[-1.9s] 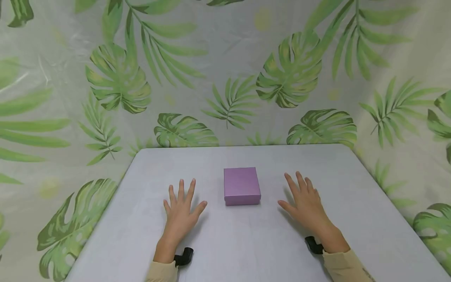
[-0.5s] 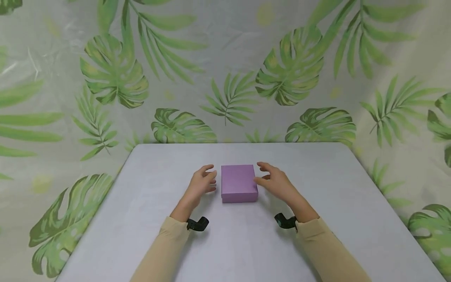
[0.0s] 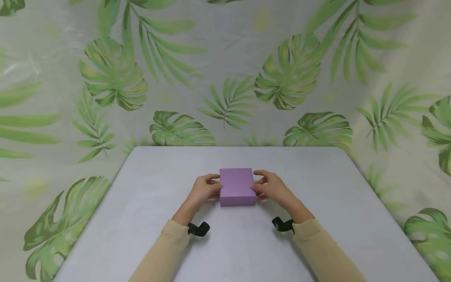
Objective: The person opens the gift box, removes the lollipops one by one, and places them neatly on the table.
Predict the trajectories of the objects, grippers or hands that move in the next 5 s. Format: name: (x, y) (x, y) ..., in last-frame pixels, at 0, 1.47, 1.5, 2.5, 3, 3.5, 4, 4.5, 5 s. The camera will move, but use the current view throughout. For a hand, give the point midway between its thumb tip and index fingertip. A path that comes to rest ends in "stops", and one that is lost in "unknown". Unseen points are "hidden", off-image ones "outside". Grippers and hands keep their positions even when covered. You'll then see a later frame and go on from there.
purple gift box lid: (237, 183) (238, 183) (238, 183) (238, 179) (237, 174) (235, 172) (233, 169) (233, 168) (230, 167)
left hand: (224, 179) (225, 180) (224, 180) (225, 175) (222, 169) (221, 166) (220, 165) (218, 160) (216, 162)
right hand: (254, 179) (255, 179) (255, 179) (256, 175) (255, 169) (254, 166) stops

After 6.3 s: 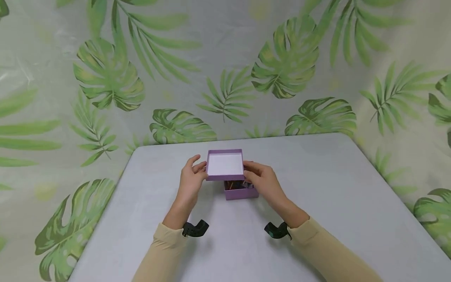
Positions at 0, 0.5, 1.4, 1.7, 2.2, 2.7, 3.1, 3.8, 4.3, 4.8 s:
purple gift box lid: (225, 164) (205, 166) (181, 180) (181, 186) (177, 188) stops
left hand: (207, 163) (188, 167) (166, 183) (166, 188) (163, 189) (163, 188) (159, 185) (202, 170) (219, 174) (227, 178)
right hand: (247, 166) (226, 170) (199, 183) (198, 189) (195, 191) (195, 190) (197, 186) (219, 173) (229, 170) (230, 170)

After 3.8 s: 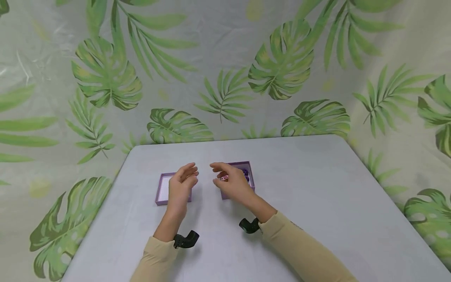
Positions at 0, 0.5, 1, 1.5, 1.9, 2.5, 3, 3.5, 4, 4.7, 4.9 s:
red lollipop: (227, 184) (227, 184) hidden hidden hidden (227, 185) (227, 183) (231, 176) (241, 165) (254, 162) (256, 165)
left hand: (199, 169) (216, 173) (223, 177) stops
right hand: (215, 172) (225, 169) (226, 169) (226, 170) (226, 171) (233, 179) (235, 175) (240, 168) (252, 159) (265, 156) (266, 158)

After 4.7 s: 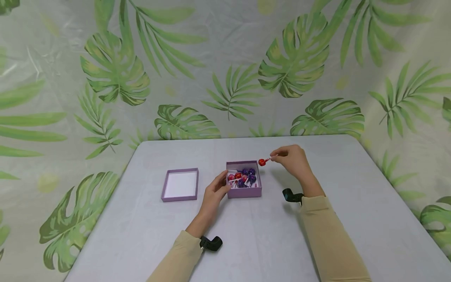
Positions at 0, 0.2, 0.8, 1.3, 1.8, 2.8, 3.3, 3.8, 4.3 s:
right hand: (273, 156) (275, 158) (276, 164) (276, 167) (276, 169) (276, 163) (270, 155) (248, 160) (236, 172)

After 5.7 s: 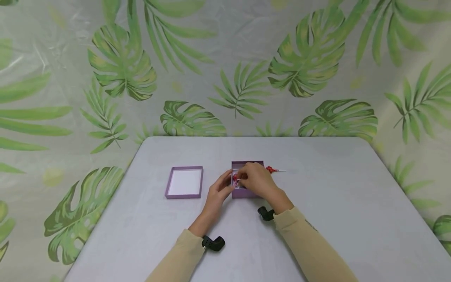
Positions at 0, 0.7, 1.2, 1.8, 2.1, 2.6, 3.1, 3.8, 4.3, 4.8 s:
pink lollipop: hidden (246, 178) (249, 176) (256, 171) (262, 170) (270, 171) (272, 174) (271, 178) stops
right hand: (241, 180) (252, 170) (257, 168) (264, 164) (272, 162) (281, 164) (281, 168) (280, 169) (284, 172) (282, 176)

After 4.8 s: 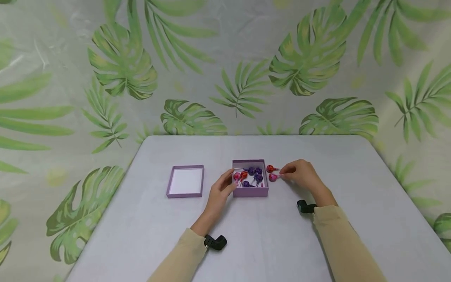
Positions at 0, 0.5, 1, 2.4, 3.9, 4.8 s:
right hand: (283, 175) (283, 175) (284, 176) (288, 170) (257, 172) (251, 179)

